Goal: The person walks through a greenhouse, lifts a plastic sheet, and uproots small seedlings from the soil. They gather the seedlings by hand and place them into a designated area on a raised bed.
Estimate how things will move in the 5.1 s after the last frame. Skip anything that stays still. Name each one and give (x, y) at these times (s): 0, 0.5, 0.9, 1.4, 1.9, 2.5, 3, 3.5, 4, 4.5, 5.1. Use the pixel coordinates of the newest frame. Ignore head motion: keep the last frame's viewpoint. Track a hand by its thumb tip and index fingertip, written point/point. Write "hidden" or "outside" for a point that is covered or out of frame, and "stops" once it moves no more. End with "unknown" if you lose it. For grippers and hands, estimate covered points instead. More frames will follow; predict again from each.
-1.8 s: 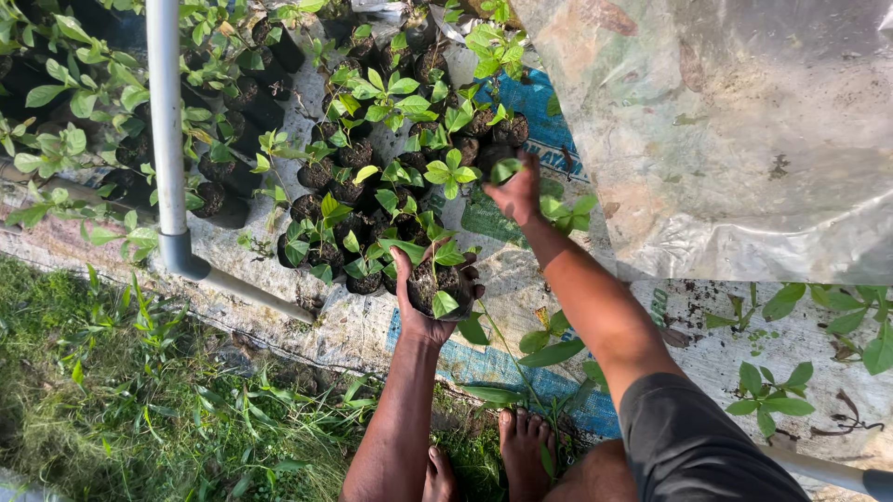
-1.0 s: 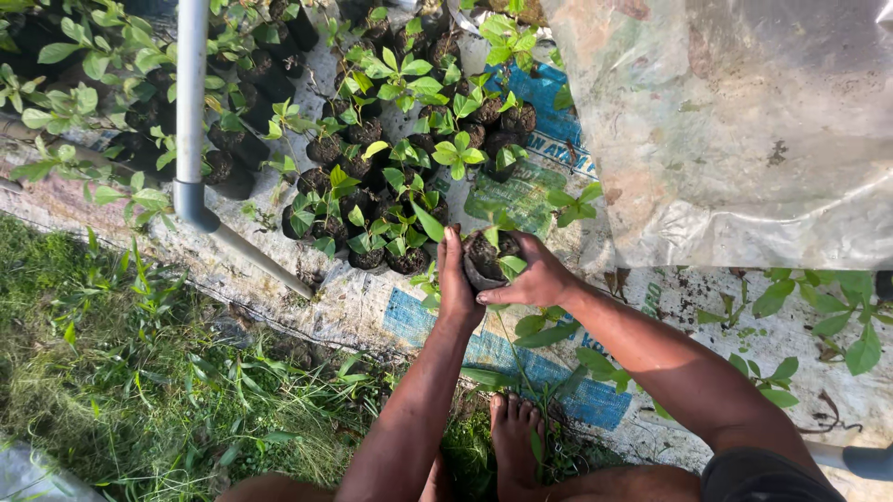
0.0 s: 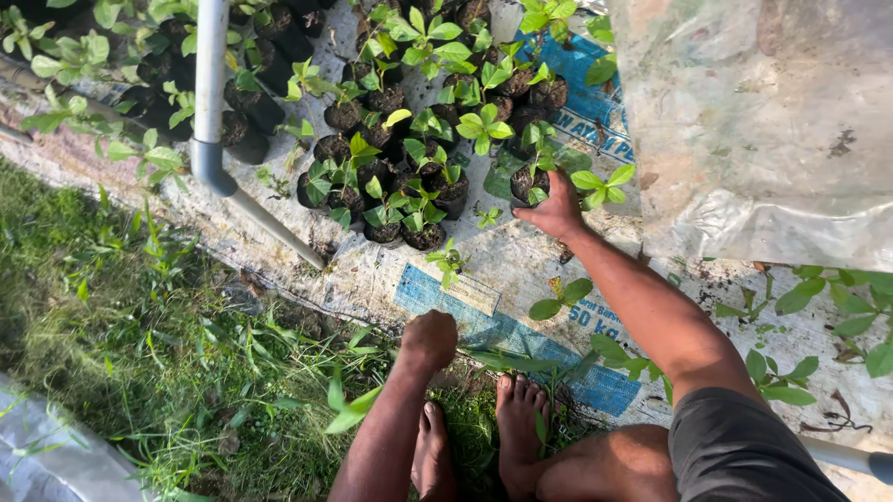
seedling in black polybag: (530, 184) (538, 161) (543, 156) (551, 148) (551, 148) (551, 148) (551, 148) (551, 148) (546, 158) (563, 161) (484, 93)
bright-leaved seedling in black polybag: (483, 127) (483, 127) (487, 130) (491, 125) (490, 121) (490, 121) (491, 121) (484, 124) (486, 125) (507, 129) hidden
left hand: (443, 336)/(442, 344) (464, 329)/(453, 313) (484, 160)/(478, 106) (492, 125)/(495, 109) (493, 119)/(484, 109) (489, 118)/(482, 108) (490, 118)/(478, 112) (486, 65)/(472, 83) (469, 80)/(444, 103) (503, 135)/(483, 122) (557, 193)/(524, 140)
right hand: (517, 211)/(536, 163) (526, 193)/(558, 157) (520, 148)/(517, 130) (505, 154)/(499, 145) (490, 158)/(485, 134) (495, 153)/(492, 138) (494, 155)/(488, 141) (496, 297)/(470, 289) (526, 192)/(560, 182) (543, 175)/(590, 146) (458, 143)/(482, 103)

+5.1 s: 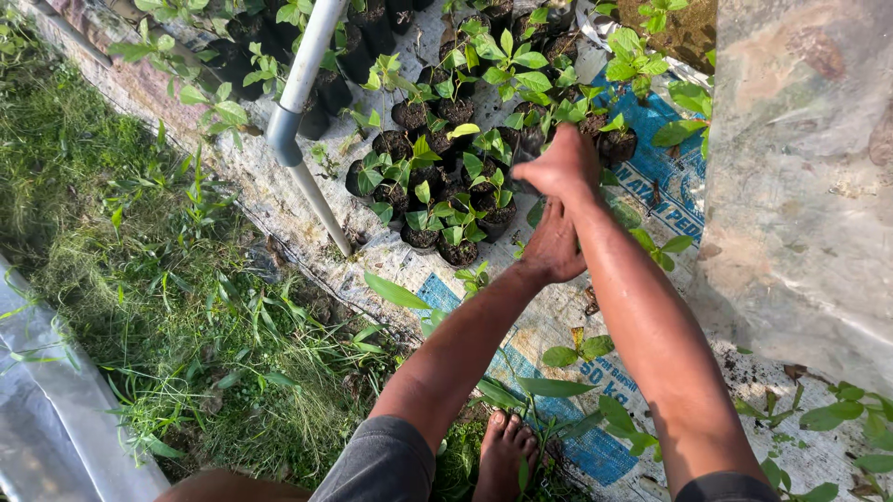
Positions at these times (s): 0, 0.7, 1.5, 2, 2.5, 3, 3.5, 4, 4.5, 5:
seedling in black polybag: (558, 128) (540, 150) hidden hidden hidden hidden hidden hidden hidden hidden
left hand: (603, 243)/(584, 183) (598, 256)/(601, 190) (478, 336)/(477, 264) (181, 169)/(32, 115) outside unknown
right hand: (517, 170)/(551, 137) (516, 181)/(539, 156) (583, 197)/(584, 186) (375, 46)/(383, 38) outside unknown

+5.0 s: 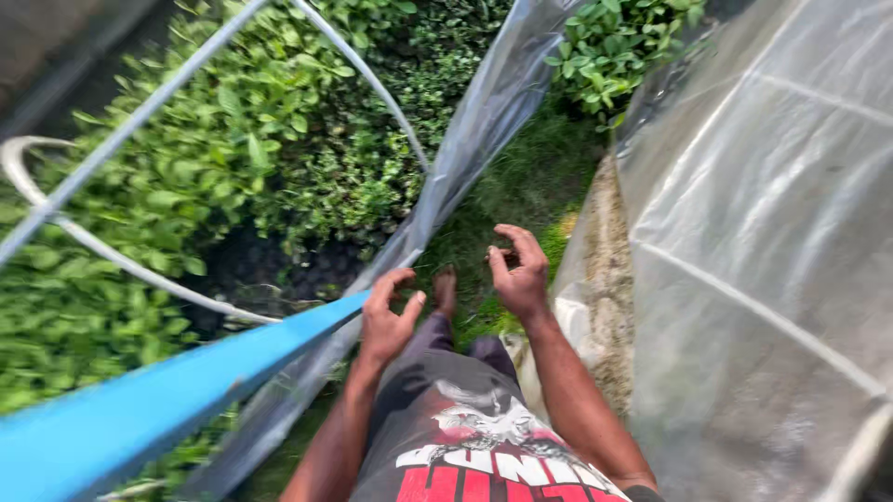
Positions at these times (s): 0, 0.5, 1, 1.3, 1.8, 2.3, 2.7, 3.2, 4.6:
left hand: (419, 292)/(409, 269) (372, 176)/(353, 168) (344, 176)/(331, 179) (358, 200)/(351, 203) (352, 216)/(344, 220) (289, 238)/(289, 244) (322, 245)/(319, 247) (342, 236)/(342, 243) (329, 265)/(332, 265)
right hand: (496, 247)/(499, 228) (446, 111)/(439, 97) (347, 103)/(335, 94) (350, 148)/(341, 146) (360, 222)/(357, 224) (307, 223)/(302, 224) (325, 219)/(321, 220) (328, 216)/(325, 217) (359, 249)/(361, 248)

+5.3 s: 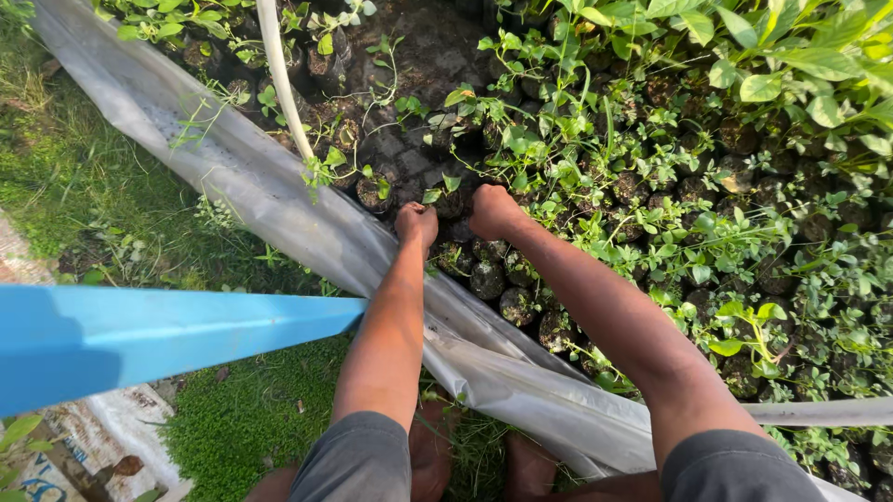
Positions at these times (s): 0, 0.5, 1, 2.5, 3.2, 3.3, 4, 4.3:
long-stemmed green weed: (500, 119) (500, 119) (500, 119) (500, 119) (468, 101) (466, 101) (478, 89) (488, 92)
yellow-leaved seedling in black polybag: (469, 139) (469, 139) (469, 139) (421, 110) (419, 117) (417, 118) stops
left hand: (432, 206)/(424, 211) (427, 141)/(418, 153) (401, 136)/(399, 148) (430, 110)/(432, 124) (427, 119)/(424, 137) stops
right hand: (478, 217)/(483, 214) (470, 203)/(474, 200) (466, 198)/(468, 195) (471, 130)/(473, 121) (458, 117)/(464, 103) (460, 114)/(463, 105) (473, 97)/(474, 93) (486, 82)/(482, 83)

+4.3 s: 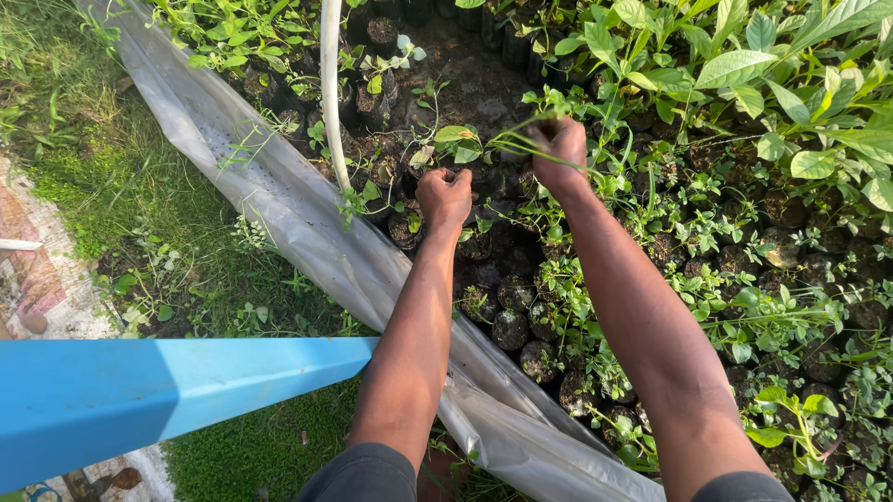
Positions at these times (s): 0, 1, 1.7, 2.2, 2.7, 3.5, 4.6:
long-stemmed green weed: (527, 142) (518, 161) (526, 151) (541, 135) (533, 140) (550, 84) (511, 84)
yellow-leaved seedling in black polybag: (452, 165) (466, 168) (474, 159) (469, 146) (475, 161) (452, 166) (441, 170)
left hand: (465, 172)/(461, 189) (473, 174)/(467, 184) (485, 162)/(472, 169) (482, 167)/(466, 179) (483, 173)/(473, 185) (465, 173)/(461, 187) (457, 175)/(457, 188)
right hand: (529, 137)/(524, 137) (514, 172)/(516, 167) (515, 168)/(514, 142) (535, 147)/(532, 140) (518, 158)/(520, 146) (535, 102)/(534, 91) (525, 117)/(534, 68)

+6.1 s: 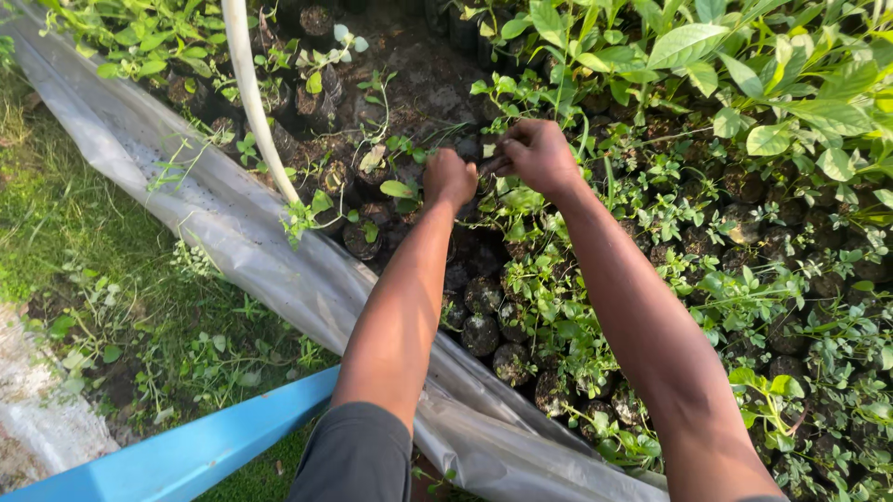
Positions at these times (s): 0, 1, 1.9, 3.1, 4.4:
pale-leaved seedling in black polybag: (488, 165) (472, 151) (468, 168) (464, 168) (444, 142)
left hand: (475, 167)/(458, 166) (449, 158)/(446, 166) (472, 175)/(469, 182) (477, 180)/(474, 185) (442, 155)/(445, 160)
right hand: (503, 146)/(496, 147) (483, 167)/(488, 133) (483, 162)/(485, 155) (484, 180)/(468, 157) (504, 120)/(503, 124)

